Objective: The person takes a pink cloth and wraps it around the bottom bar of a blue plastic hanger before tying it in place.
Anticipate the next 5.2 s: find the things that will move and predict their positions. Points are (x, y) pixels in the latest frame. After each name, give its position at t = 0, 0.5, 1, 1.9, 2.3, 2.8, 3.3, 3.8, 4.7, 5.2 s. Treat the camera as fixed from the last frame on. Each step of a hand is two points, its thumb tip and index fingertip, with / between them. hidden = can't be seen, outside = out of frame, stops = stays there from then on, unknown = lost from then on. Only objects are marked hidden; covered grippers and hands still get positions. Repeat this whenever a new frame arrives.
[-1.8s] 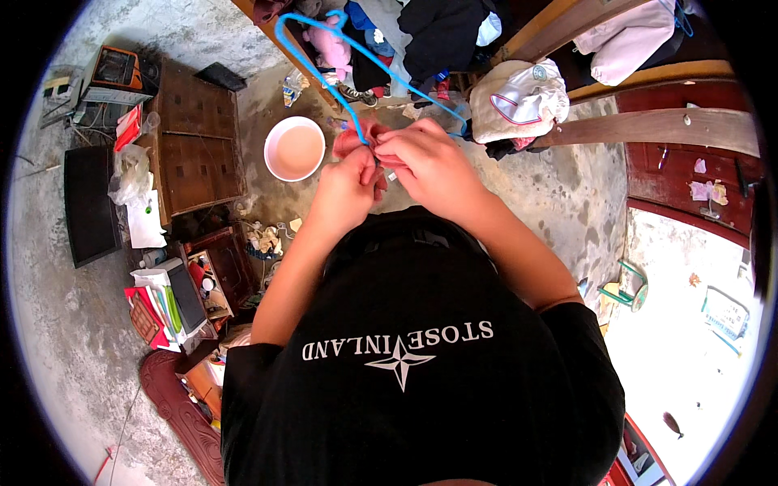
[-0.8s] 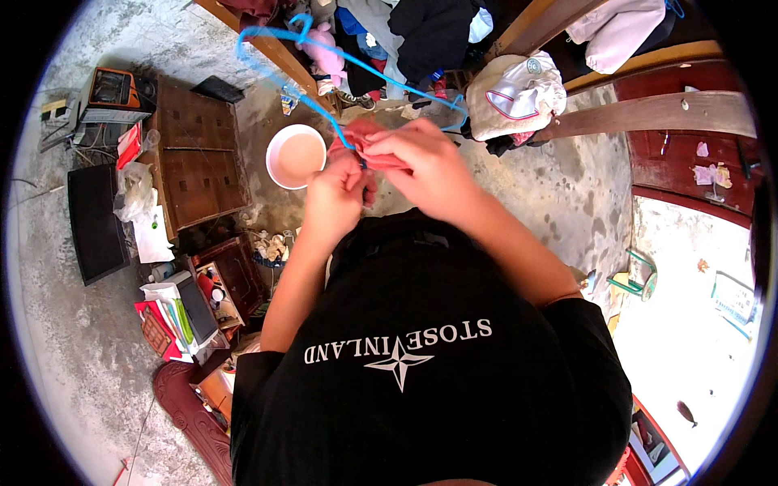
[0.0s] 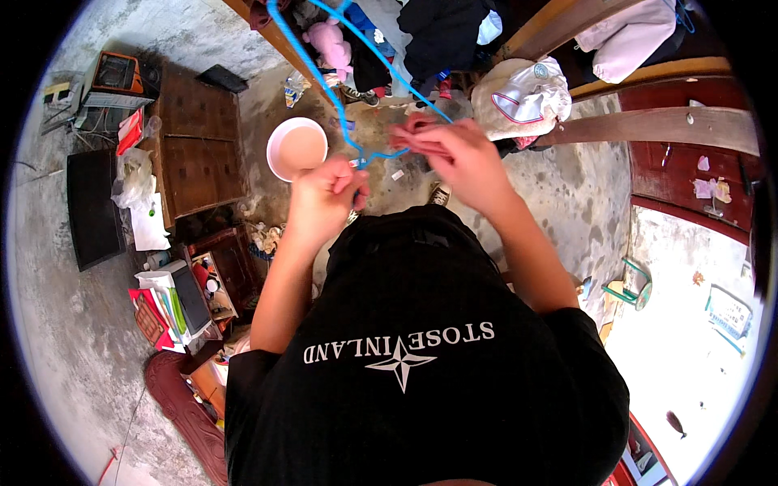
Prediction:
blue plastic hanger: (362, 85) (386, 89) (356, 87) (389, 84) (380, 84) (384, 79) (422, 80) (448, 74) (410, 62) (414, 56)
pink cloth: (418, 135) (396, 160) (409, 133) (380, 128) (375, 135) (391, 142) (501, 126) (467, 132) (418, 105) (454, 97)
left hand: (360, 174)/(336, 192) (379, 177)/(354, 193) (359, 178)/(335, 197) (371, 171)/(350, 183) (364, 172)/(340, 192) (394, 174)/(374, 191) (425, 167)/(404, 188) (439, 156)/(428, 154) (415, 143)/(415, 152) (408, 138)/(411, 156)
right hand: (429, 156)/(423, 140) (400, 178)/(393, 163) (420, 168)/(408, 150) (404, 177)/(394, 168) (411, 170)/(398, 153) (418, 175)/(413, 152) (518, 158)/(517, 135) (474, 157)/(474, 136) (444, 139)/(440, 120) (476, 130)/(474, 110)

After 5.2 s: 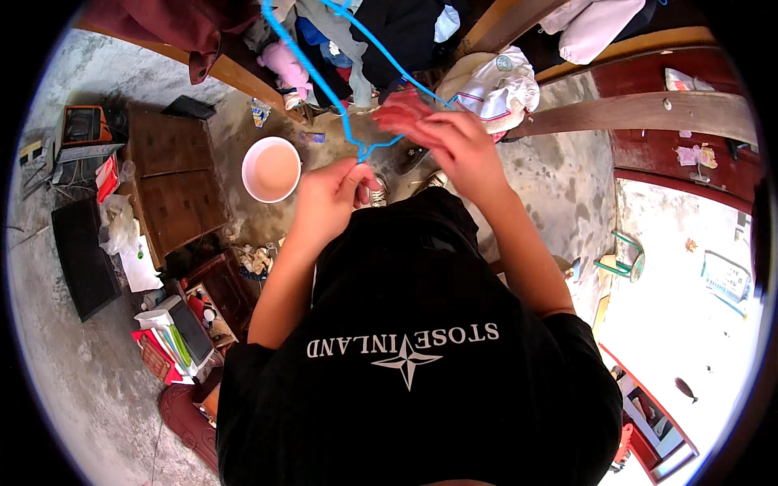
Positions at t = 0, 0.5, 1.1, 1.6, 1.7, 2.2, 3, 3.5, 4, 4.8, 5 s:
blue plastic hanger: (359, 80) (371, 72) (357, 72) (347, 98) (344, 114) (347, 118) (399, 103) (364, 102) (351, 107) (351, 94) (352, 88)
pink cloth: (406, 117) (390, 116) (413, 113) (439, 118) (439, 114) (429, 92) (390, 67) (425, 87) (450, 78) (476, 64) (465, 87)
left hand: (363, 168)/(369, 185) (371, 157)/(373, 174) (361, 160)/(365, 176) (359, 169)/(361, 169) (359, 171)/(359, 171) (373, 154)/(371, 173) (408, 160)/(398, 172) (397, 143)/(398, 164) (380, 141)/(378, 162) (385, 138)/(385, 155) (375, 146)/(383, 152)
right hand: (434, 147)/(428, 128) (423, 149)/(417, 131) (441, 141)/(433, 122) (455, 136)/(465, 117) (453, 134)/(463, 115) (435, 115)/(455, 96) (410, 97)/(433, 76) (438, 106)/(458, 90) (456, 96)/(475, 82) (486, 93)/(499, 77) (479, 103)/(490, 89)

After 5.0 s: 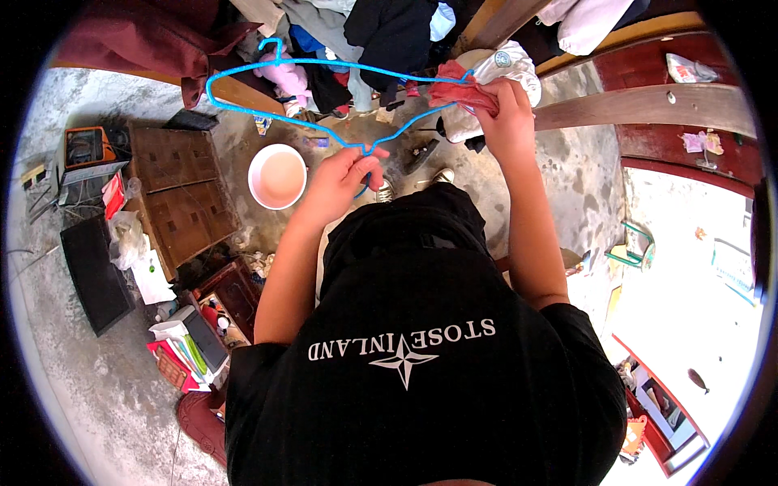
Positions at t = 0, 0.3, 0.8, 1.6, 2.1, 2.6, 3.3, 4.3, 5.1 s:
blue plastic hanger: (346, 100) (384, 92) (380, 83) (401, 86) (392, 93) (412, 97) (413, 134) (398, 92) (394, 92)
pink cloth: (462, 90) (400, 129) (387, 130) (399, 148) (406, 143) (389, 149) (416, 122) (376, 148) (390, 148)
left hand: (374, 157)/(383, 162) (390, 154)/(393, 157) (387, 158)/(389, 164) (391, 169)/(392, 176) (377, 171)/(374, 185) (389, 168)/(382, 175) (372, 189)/(360, 193) (382, 173)/(374, 187) (383, 177)/(380, 190)
right hand: (477, 105)/(487, 90) (410, 150)/(413, 129) (416, 150)/(404, 133) (414, 165)/(407, 150) (439, 164)/(430, 148) (409, 156)/(416, 142) (442, 136)/(444, 121) (407, 173)/(404, 156) (409, 176)/(402, 161)

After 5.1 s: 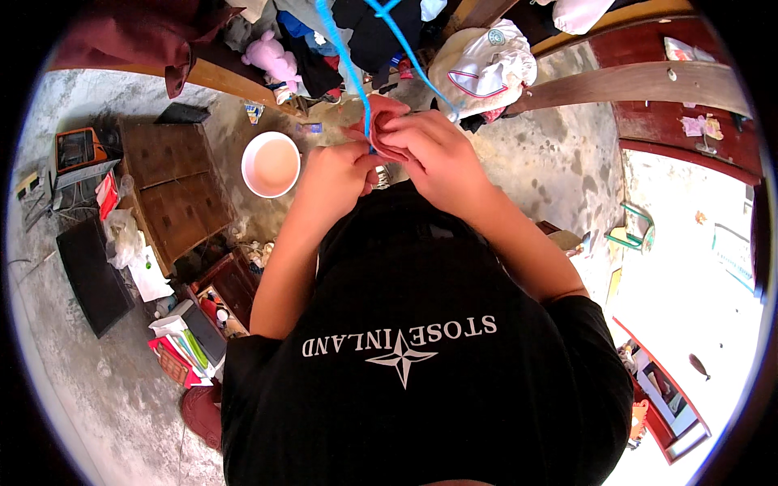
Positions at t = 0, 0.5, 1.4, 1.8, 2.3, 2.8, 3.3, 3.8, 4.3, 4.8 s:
blue plastic hanger: (384, 70) (388, 79) (398, 79) (395, 80) (330, 96) (351, 94) (342, 121) (334, 123) (327, 123) (342, 107)
pink cloth: (381, 126) (386, 135) (385, 129) (413, 139) (438, 118) (381, 98) (426, 90) (453, 86) (454, 81) (391, 92)
left hand: (375, 157)/(373, 171) (387, 175)/(387, 177) (381, 163)/(381, 168) (379, 172)/(377, 180) (337, 161)/(345, 173) (368, 142)/(365, 150) (373, 134)/(380, 140) (356, 139)/(369, 132) (351, 133)/(352, 150) (374, 107)/(381, 123)
right hand: (402, 154)/(394, 139) (413, 157)/(407, 145) (426, 156)/(417, 140) (430, 159)/(423, 142) (458, 140)/(464, 117) (405, 127)/(420, 97) (451, 93)/(429, 76) (475, 76)/(453, 67) (479, 67)/(458, 59) (424, 75)/(402, 66)

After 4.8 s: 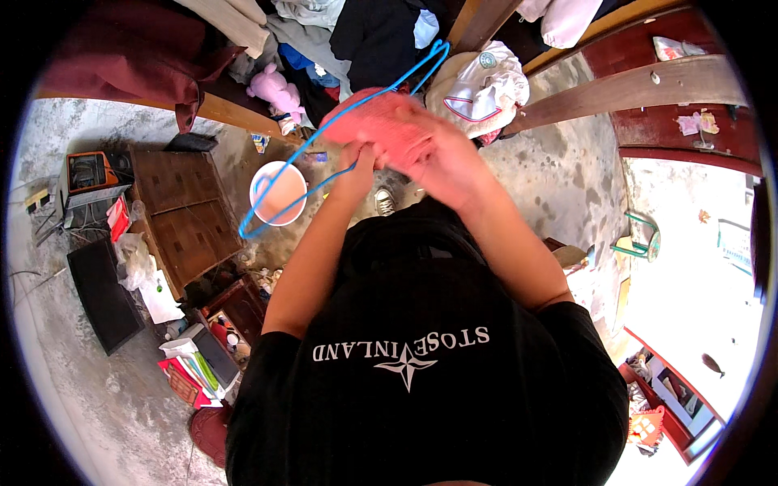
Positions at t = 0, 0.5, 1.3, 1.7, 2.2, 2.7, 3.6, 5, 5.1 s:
blue plastic hanger: (340, 140) (325, 157) (331, 171) (326, 173) (323, 173) (330, 147) (329, 152) (354, 156) (352, 149)
pink cloth: (382, 126) (433, 77) (398, 124) (413, 102) (444, 108) (371, 127) (438, 84) (450, 75) (436, 84)
left hand: (370, 138)/(378, 153) (360, 152)/(362, 176) (354, 161)/(352, 181) (355, 168)/(354, 190) (346, 168)/(346, 190) (375, 155)/(376, 156) (361, 153)/(360, 172) (381, 145)/(379, 164) (379, 137)/(380, 155)
right hand: (411, 108)/(391, 100) (466, 69)/(438, 57) (413, 129)/(390, 116) (442, 102)/(424, 80) (458, 103)/(445, 91) (393, 126)/(372, 110) (465, 85)/(445, 65) (476, 74)/(460, 60) (464, 81)/(443, 65)

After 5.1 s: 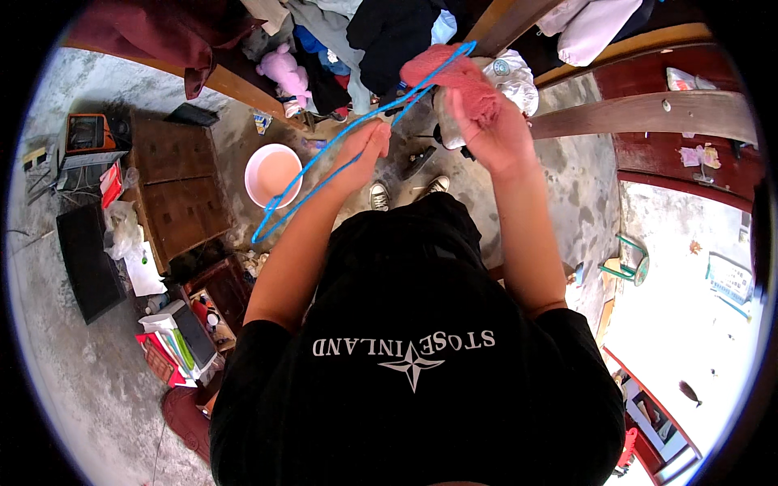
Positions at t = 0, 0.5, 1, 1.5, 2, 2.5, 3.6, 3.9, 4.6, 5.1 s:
blue plastic hanger: (359, 136) (378, 107) (341, 142) (382, 120) (351, 143) (383, 112) (396, 124) (399, 135) (376, 151) (352, 97)
pink cloth: (452, 83) (361, 135) (442, 79) (350, 151) (453, 86) (332, 144) (376, 129) (364, 148) (441, 105) (463, 101)
left hand: (387, 128)/(385, 146) (394, 123)/(399, 129) (380, 141)/(377, 161) (386, 137)/(392, 131) (379, 147)/(378, 165) (394, 133)/(393, 132) (410, 167)/(412, 155) (409, 170)/(410, 151) (399, 159)/(396, 169) (374, 151)/(377, 151)
right hand: (480, 83)/(461, 65) (406, 124)/(367, 118) (473, 80)/(451, 68) (387, 133)/(357, 130) (481, 87)/(462, 76) (388, 124)/(352, 119) (417, 124)/(389, 115) (408, 147)/(379, 139) (468, 106)/(451, 95) (482, 97)/(475, 90)

